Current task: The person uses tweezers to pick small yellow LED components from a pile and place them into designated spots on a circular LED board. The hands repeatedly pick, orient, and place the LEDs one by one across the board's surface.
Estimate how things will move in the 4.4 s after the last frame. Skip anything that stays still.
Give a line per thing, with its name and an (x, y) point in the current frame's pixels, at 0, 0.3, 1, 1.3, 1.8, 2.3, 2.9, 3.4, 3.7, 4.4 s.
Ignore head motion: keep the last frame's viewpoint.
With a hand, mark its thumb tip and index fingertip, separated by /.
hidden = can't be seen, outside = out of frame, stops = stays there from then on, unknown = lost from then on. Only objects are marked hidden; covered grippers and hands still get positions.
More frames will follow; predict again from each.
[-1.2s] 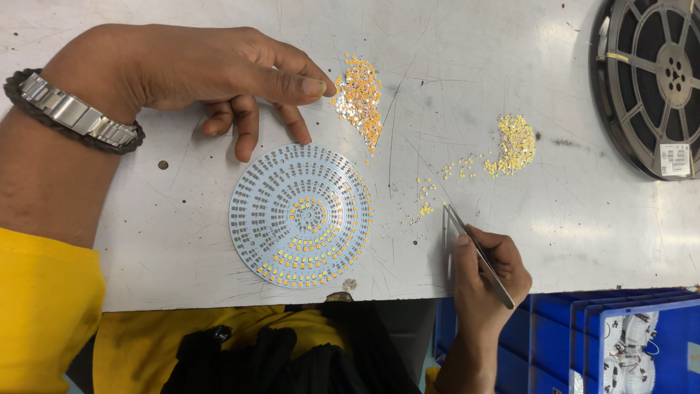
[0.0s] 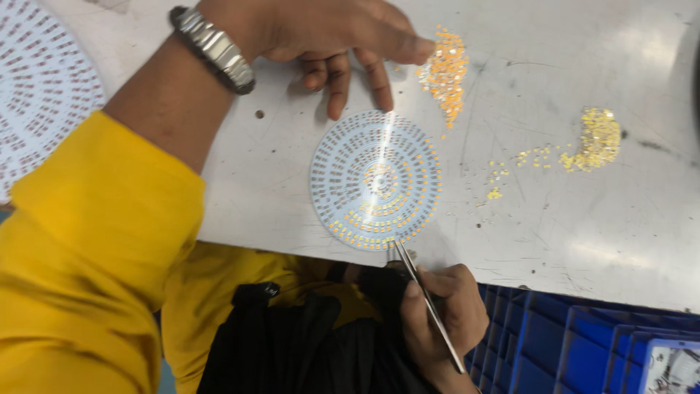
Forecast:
metal tweezers: (430, 306) (556, 238) (498, 281) (493, 281) (492, 280) (441, 303) (497, 283) (489, 287) (487, 284) (450, 295)
small yellow LED chip: hidden hidden (445, 223) (445, 223) (448, 223) (400, 238) hidden hidden hidden hidden
small yellow LED chip: hidden hidden hidden hidden hidden hidden hidden (443, 228) (442, 227) (404, 238)
left hand: (423, 58)/(399, 50) (413, 56)/(395, 72) (415, 58)/(396, 71) (415, 60)/(398, 71) (416, 62)/(392, 63) (419, 61)/(399, 57) (414, 61)/(396, 59) (413, 63)/(394, 59) (413, 63)/(394, 60) (421, 63)/(399, 59)
right hand: (418, 275)/(428, 277) (545, 217)/(545, 220) (478, 256)/(483, 258) (470, 259)/(478, 259) (471, 257)/(479, 255) (420, 275)/(435, 278) (476, 257)/(484, 256) (468, 263)/(476, 262) (465, 263)/(473, 260) (426, 269)/(440, 271)

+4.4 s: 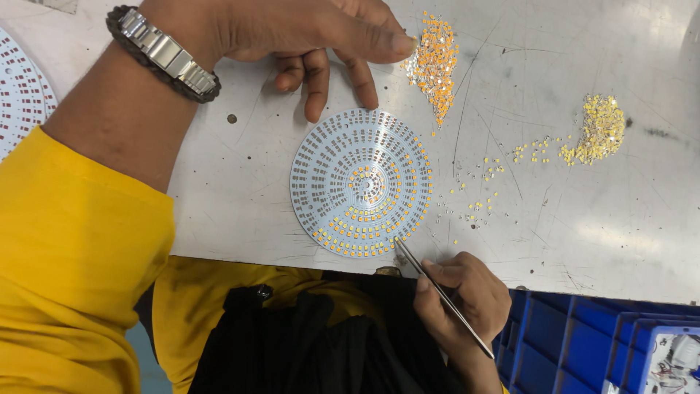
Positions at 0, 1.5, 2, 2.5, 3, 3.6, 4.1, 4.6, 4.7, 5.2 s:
metal tweezers: (444, 298) (465, 292) (461, 288) (510, 265) (508, 266) (463, 278) (449, 274) (509, 246) stops
small yellow LED chip: hidden hidden hidden (465, 208) (462, 212) (408, 224) (396, 221) hidden hidden hidden
left hand: (403, 56)/(385, 50) (403, 57)/(387, 50) (403, 54)/(385, 52) (395, 57)/(380, 64) (397, 58)/(382, 59) (406, 55)/(385, 56) (404, 53)/(386, 59) (398, 61)/(390, 57) stops
right hand: (420, 271)/(434, 272) (439, 271)/(451, 269) (441, 265)/(451, 265) (490, 243)/(496, 239) (488, 245)/(494, 238) (441, 256)/(449, 254) (426, 254)/(434, 250) (490, 225)/(493, 220) (486, 224)/(492, 218) (481, 226)/(487, 219)

